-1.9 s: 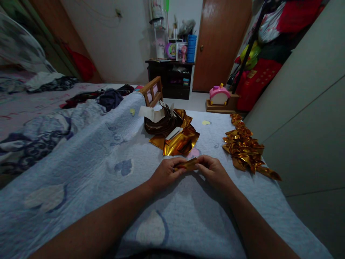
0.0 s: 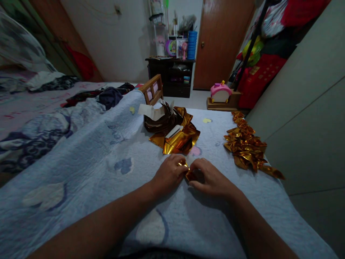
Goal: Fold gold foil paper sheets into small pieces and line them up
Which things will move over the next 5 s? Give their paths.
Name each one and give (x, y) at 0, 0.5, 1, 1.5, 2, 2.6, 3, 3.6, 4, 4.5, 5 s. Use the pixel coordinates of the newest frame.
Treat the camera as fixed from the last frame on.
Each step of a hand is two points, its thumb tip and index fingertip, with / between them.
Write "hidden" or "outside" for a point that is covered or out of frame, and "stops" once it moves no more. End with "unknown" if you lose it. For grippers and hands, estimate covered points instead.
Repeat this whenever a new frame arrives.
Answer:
left hand: (186, 172)/(190, 172) (187, 177)/(189, 176) (188, 175)/(187, 176) (188, 174)/(185, 176) (186, 174)/(184, 175) (186, 173)/(184, 175) (185, 174)/(185, 172) (186, 174)/(186, 171) (185, 174)/(186, 172) (185, 174)/(189, 162) (185, 176)/(191, 152)
right hand: (194, 180)/(192, 175) (192, 178)/(191, 182) (194, 175)/(194, 179) (194, 174)/(195, 181) (194, 173)/(195, 178) (193, 173)/(195, 177) (194, 174)/(194, 173) (188, 174)/(192, 170) (194, 176)/(190, 166) (202, 173)/(196, 162) (191, 177)/(190, 150)

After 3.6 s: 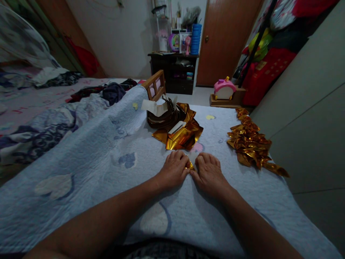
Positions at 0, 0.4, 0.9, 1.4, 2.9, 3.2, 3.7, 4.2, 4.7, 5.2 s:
left hand: (188, 169)/(188, 167) (188, 169)/(189, 167) (188, 170)/(192, 158) (188, 172)/(194, 148) (188, 164)/(191, 157) (186, 166)/(193, 159) (188, 165)/(194, 161) (188, 165)/(195, 159) (192, 168)/(195, 164) (192, 169)/(194, 167)
right hand: (191, 169)/(195, 166) (196, 172)/(193, 162) (205, 169)/(198, 158) (194, 173)/(193, 146) (198, 163)/(199, 163) (200, 165)/(200, 165) (198, 160)/(199, 160) (197, 159)/(197, 159) (198, 160)/(197, 162) (199, 163)/(197, 164)

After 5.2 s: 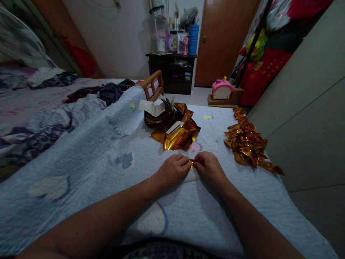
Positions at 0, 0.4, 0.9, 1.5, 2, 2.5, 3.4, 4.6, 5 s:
right hand: (196, 162)/(194, 163) (196, 162)/(193, 163) (195, 164)/(192, 166) (196, 164)/(194, 166) (194, 165)/(191, 168) (193, 165)/(190, 169) (201, 167)/(191, 170) (196, 160)/(197, 156) (193, 158)/(196, 153)

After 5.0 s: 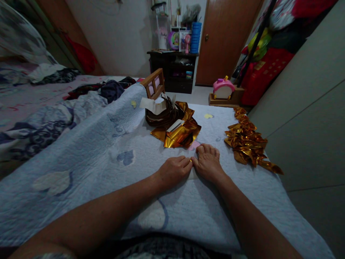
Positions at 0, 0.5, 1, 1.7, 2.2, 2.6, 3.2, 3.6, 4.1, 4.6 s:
small folded gold foil sheet: (192, 168) (194, 168) (194, 167) (188, 167) (185, 171) (186, 167) (186, 167) (188, 163) stops
left hand: (189, 167)/(191, 165) (189, 168)/(189, 168) (189, 168)/(191, 167) (188, 164)/(187, 159) (190, 161)/(190, 165) (187, 156)/(186, 162) (188, 156)/(187, 161) (186, 156)/(187, 150) (185, 158)/(189, 159) (190, 161)/(193, 161)
right hand: (193, 156)/(196, 151) (198, 161)/(198, 150) (201, 160)/(199, 152) (191, 164)/(193, 162) (191, 162)/(192, 165) (192, 161)/(193, 169) (192, 160)/(193, 167) (195, 157)/(197, 165) (196, 158)/(196, 158) (195, 160)/(196, 159)

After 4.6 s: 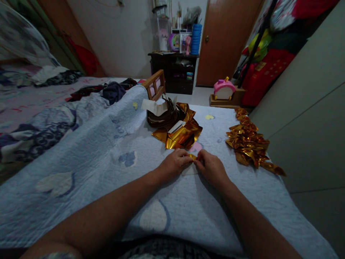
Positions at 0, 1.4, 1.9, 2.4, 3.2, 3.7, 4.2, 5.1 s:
right hand: (197, 161)/(197, 160) (205, 169)/(197, 168) (198, 170)/(195, 168) (188, 169)/(187, 171) (192, 165)/(192, 167) stops

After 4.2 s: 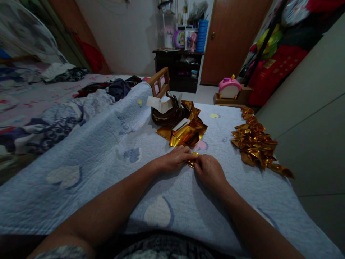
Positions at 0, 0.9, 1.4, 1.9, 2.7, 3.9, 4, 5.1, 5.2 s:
small folded gold foil sheet: (192, 160) (193, 159) (193, 159) (193, 160) (194, 160) (197, 164) (196, 163) (193, 168) (192, 168)
left hand: (191, 159)/(199, 161) (194, 163)/(199, 161) (193, 164)/(199, 160) (192, 164)/(197, 162) (193, 162)/(199, 160) (193, 163)/(197, 158) (193, 162)/(193, 156) (193, 169)/(194, 161) (192, 170)/(193, 161)
right hand: (197, 163)/(196, 166) (197, 162)/(197, 166) (197, 162)/(197, 166) (197, 164)/(194, 166) (200, 174)/(190, 173) (204, 159)/(201, 161) (204, 160)/(202, 162) (201, 164)/(200, 163) (201, 165)/(200, 164)

